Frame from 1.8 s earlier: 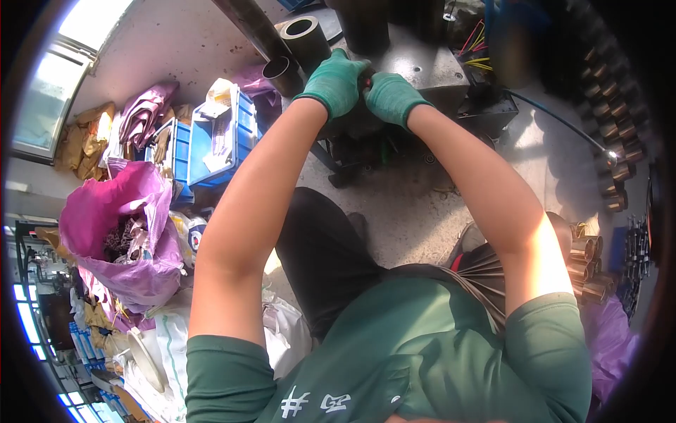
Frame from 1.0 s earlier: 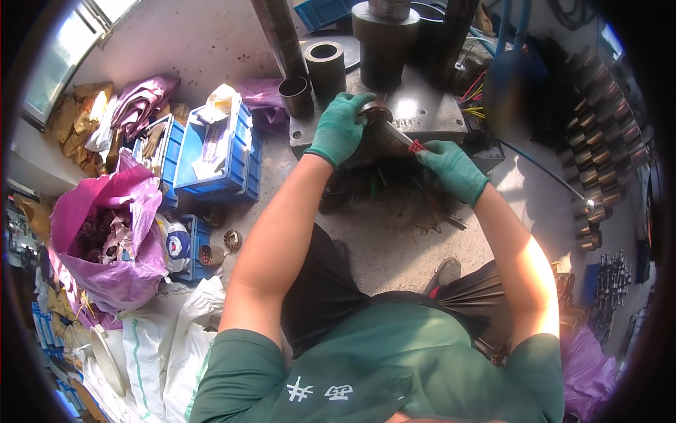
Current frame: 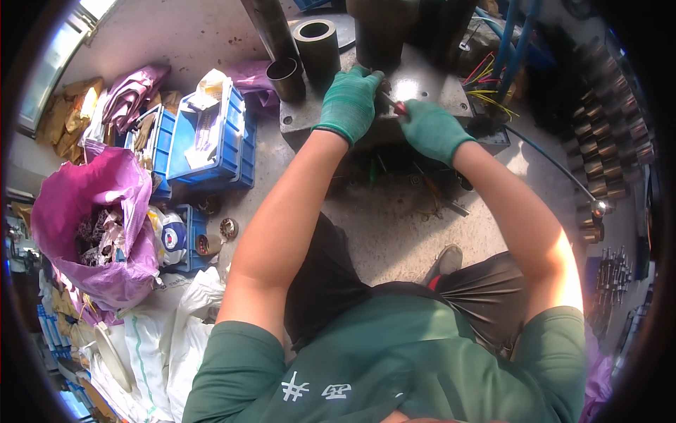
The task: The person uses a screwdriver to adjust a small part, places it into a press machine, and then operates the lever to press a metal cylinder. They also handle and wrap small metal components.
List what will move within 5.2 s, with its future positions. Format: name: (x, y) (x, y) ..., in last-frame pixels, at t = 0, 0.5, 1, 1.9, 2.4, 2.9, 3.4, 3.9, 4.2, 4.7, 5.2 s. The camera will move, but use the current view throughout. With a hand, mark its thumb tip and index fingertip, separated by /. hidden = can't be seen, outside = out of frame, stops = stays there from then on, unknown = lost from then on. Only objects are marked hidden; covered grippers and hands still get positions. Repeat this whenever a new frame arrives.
red-handled screwdriver: (395, 105) (393, 99) (401, 119) (381, 111) (383, 106) (383, 105) (397, 108) (389, 108) (393, 107) (400, 115) (399, 116)
copper-wound motor stator: (380, 87) (394, 90) (379, 93) (381, 95) (383, 97) (376, 97) (384, 96) (374, 87) (365, 82) (374, 93) (378, 94)
left hand: (369, 94)/(381, 77) (383, 94)/(397, 80) (371, 94)/(381, 84) (368, 102)/(378, 91) (374, 101)/(385, 94) (370, 103)/(373, 89) (371, 100)/(379, 80) (370, 95)/(378, 80) (360, 91)/(367, 69) (369, 96)/(375, 87) (370, 97)/(379, 95)
right hand: (402, 115)/(407, 116) (389, 101)/(392, 107) (410, 130)/(407, 132) (380, 118)/(389, 121) (376, 113)/(383, 115) (381, 112)/(386, 116) (397, 114)/(392, 120) (387, 118)/(392, 117) (395, 121)/(395, 123) (402, 128)/(406, 126) (398, 126)/(409, 132)

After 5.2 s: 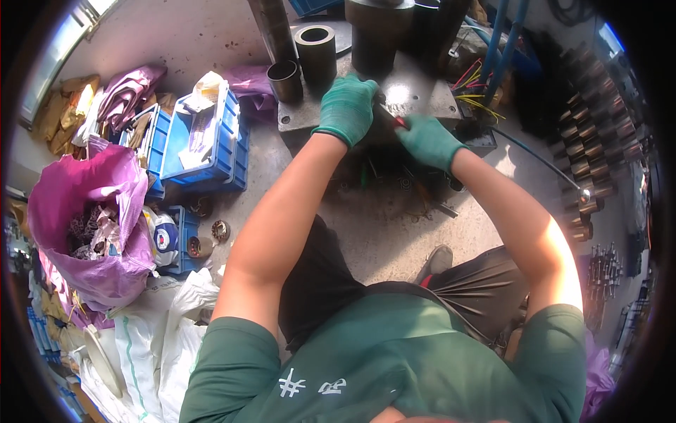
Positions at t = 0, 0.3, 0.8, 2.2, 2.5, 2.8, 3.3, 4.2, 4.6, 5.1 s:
red-handled screwdriver: (395, 118) (397, 129) (409, 122) (411, 127) (407, 124) (412, 122) (406, 124) (411, 140) (396, 111) (395, 114)
copper-wound motor stator: (376, 97) (371, 95) (372, 94) (382, 99) (375, 96) (381, 97) (374, 101) (389, 116) (364, 90) (376, 98)
left hand: (369, 100)/(377, 99) (366, 98)/(373, 93) (363, 100)/(364, 80) (384, 102)/(384, 86) (369, 103)/(359, 77) (370, 109)/(360, 86) (372, 99)/(372, 84) (391, 111)/(391, 101) (361, 90)/(354, 70) (369, 105)/(375, 93)
right hand: (395, 128)/(404, 134) (403, 141)/(409, 142) (421, 134)/(416, 136) (416, 141)/(422, 141) (412, 139)/(412, 143) (419, 135)/(415, 138) (413, 139)/(413, 138) (414, 152)/(420, 150) (401, 123)/(400, 123) (397, 123)/(398, 130)

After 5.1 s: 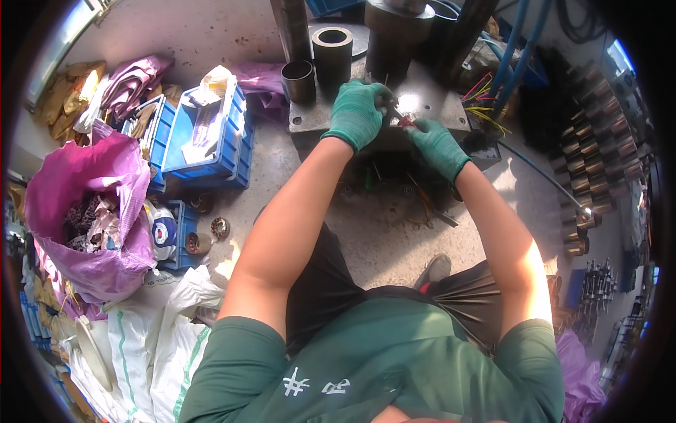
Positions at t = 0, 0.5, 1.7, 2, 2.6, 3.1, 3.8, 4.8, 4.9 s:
red-handled screwdriver: (404, 121) (421, 145) (395, 218) (365, 239) stops
copper-wound motor stator: (386, 104) (394, 111) (392, 105) (427, 122) (457, 176) (443, 157) outside outside outside
left hand: (378, 110)/(385, 98) (390, 122)/(396, 101) (375, 105)/(367, 85) (406, 120)/(398, 98) (422, 184)/(456, 165) (430, 198)/(431, 126) outside outside outside
right hand: (406, 129)/(405, 136) (428, 162)/(438, 162) (419, 203)/(421, 186) (454, 173)/(446, 156) (473, 162)/(452, 165) (456, 164)/(453, 149) (428, 169)/(426, 152) (405, 230)/(398, 212) (407, 229)/(404, 213)

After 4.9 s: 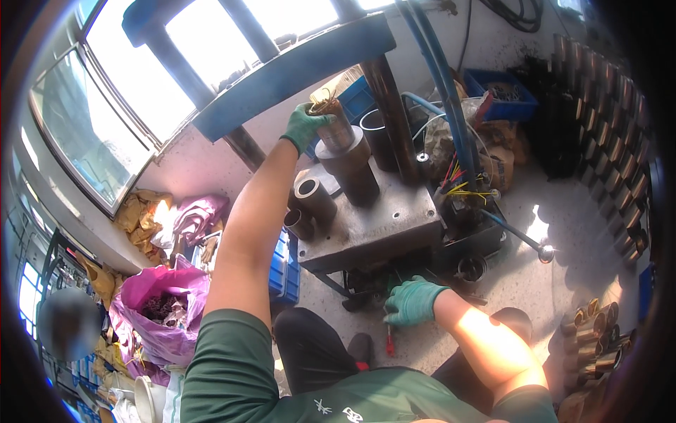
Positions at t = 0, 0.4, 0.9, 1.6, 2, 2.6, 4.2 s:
crumpled wrapping paper: hidden hidden hidden (264, 395) (264, 395) (267, 401) (273, 375)
left hand: (334, 117)/(327, 106) (336, 120)/(316, 109) (307, 127)/(294, 124) (303, 366)/(299, 365) (293, 375)/(291, 376) (289, 413)/(287, 409) (264, 367)/(267, 362)
right hand: (388, 321)/(394, 308) (392, 318)/(399, 308) (395, 313)/(413, 308) (440, 292)/(445, 286) (488, 268)/(484, 262) (486, 271)/(484, 265) (497, 278)/(495, 270)

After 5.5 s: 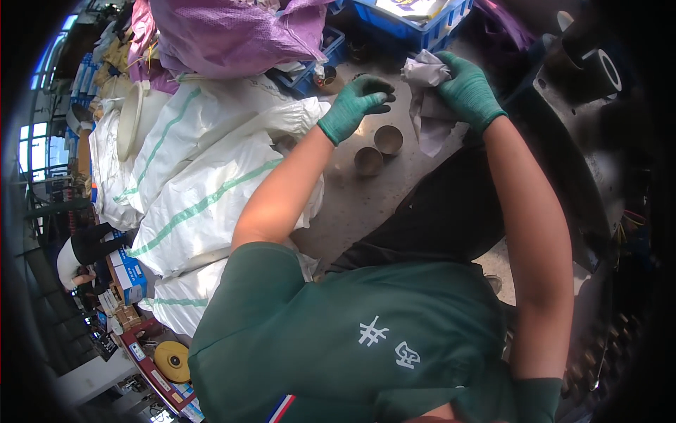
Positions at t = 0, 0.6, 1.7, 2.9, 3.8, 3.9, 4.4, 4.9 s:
crumpled wrapping paper: (429, 95) (441, 95) (431, 97) (428, 112) (421, 109) stops
paper-wrapped metal cylinder: hidden (294, 170) (345, 185) (367, 141) hidden hidden hidden hidden
paper-wrapped metal cylinder: hidden hidden hidden hidden hidden hidden (272, 173) (300, 172)
left hand: (383, 95)/(388, 87) (284, 145)/(284, 149) (331, 182)/(337, 162) (359, 142)/(364, 130) (280, 155)/(278, 151) (278, 160)/(275, 155) (281, 164)/(274, 164) (294, 169)/(301, 157)
right hand: (434, 75)/(429, 55) (438, 67)/(442, 54) (433, 71)/(436, 54) (430, 92)/(427, 69) (424, 89)/(419, 61) (423, 91)/(416, 64) (432, 94)/(426, 68) (416, 95)/(417, 65)

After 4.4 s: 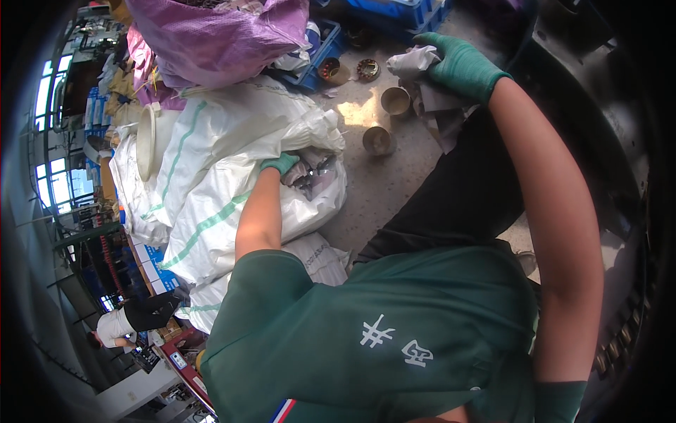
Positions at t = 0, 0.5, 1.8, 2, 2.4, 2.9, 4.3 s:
crumpled wrapping paper: (426, 84) (424, 83) (413, 69) (409, 67) (421, 50) (414, 39) (397, 46)
paper-wrapped metal cylinder: (299, 169) (323, 164) (361, 110) (361, 110) (368, 106) (358, 125) (376, 105)
left hand: (307, 160)/(300, 160) (317, 162)/(323, 150) (342, 133)/(329, 125) (350, 138)/(339, 133) (365, 101)/(355, 91) (357, 119)/(355, 111) (318, 207)/(325, 187)
right hand: (435, 66)/(425, 42) (420, 70)/(416, 41) (416, 69)/(409, 32) (414, 66)/(408, 26) (424, 57)/(424, 19) (417, 44)/(420, 10) (401, 52)/(407, 25)

